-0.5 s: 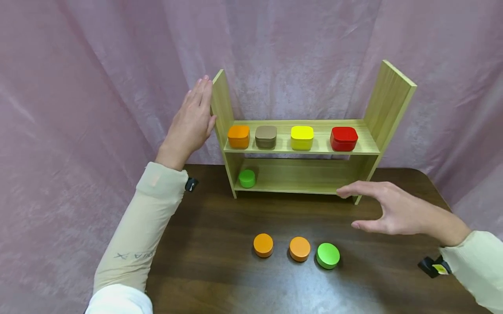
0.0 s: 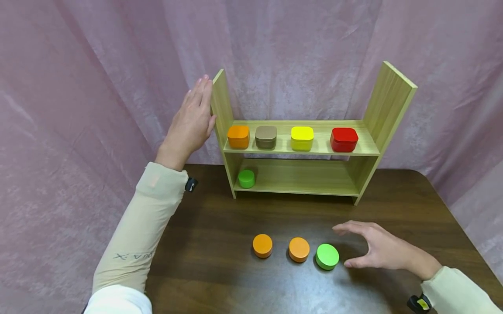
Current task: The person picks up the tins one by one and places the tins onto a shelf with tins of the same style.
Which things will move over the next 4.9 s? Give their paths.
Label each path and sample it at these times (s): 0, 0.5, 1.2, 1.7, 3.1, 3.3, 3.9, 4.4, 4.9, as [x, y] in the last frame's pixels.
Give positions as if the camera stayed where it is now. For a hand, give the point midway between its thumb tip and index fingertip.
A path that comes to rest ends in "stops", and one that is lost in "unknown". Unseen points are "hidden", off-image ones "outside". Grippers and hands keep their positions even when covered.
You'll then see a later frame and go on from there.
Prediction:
green round tin: [327, 256] [327, 256] [327, 255] [323, 238] [279, 193] [275, 186] [268, 181] stops
right hand: [335, 244] [328, 255] [323, 257] [320, 239] [277, 194] [273, 188] [267, 181] [266, 181] [275, 182]

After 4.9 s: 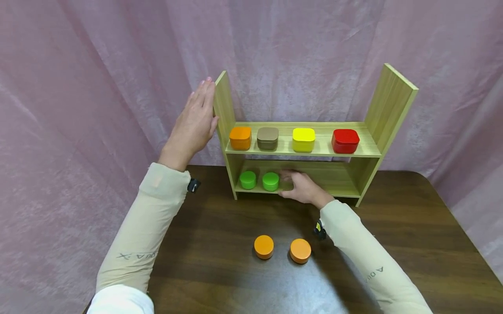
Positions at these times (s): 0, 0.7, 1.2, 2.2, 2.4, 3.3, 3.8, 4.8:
orange round tin: [300, 251] [300, 251] [300, 251] [300, 250] [299, 250] [302, 227] [304, 200] [297, 181]
right hand: [276, 183] [295, 203] [306, 229] [297, 248] [297, 248] [299, 227] [302, 201] [296, 182]

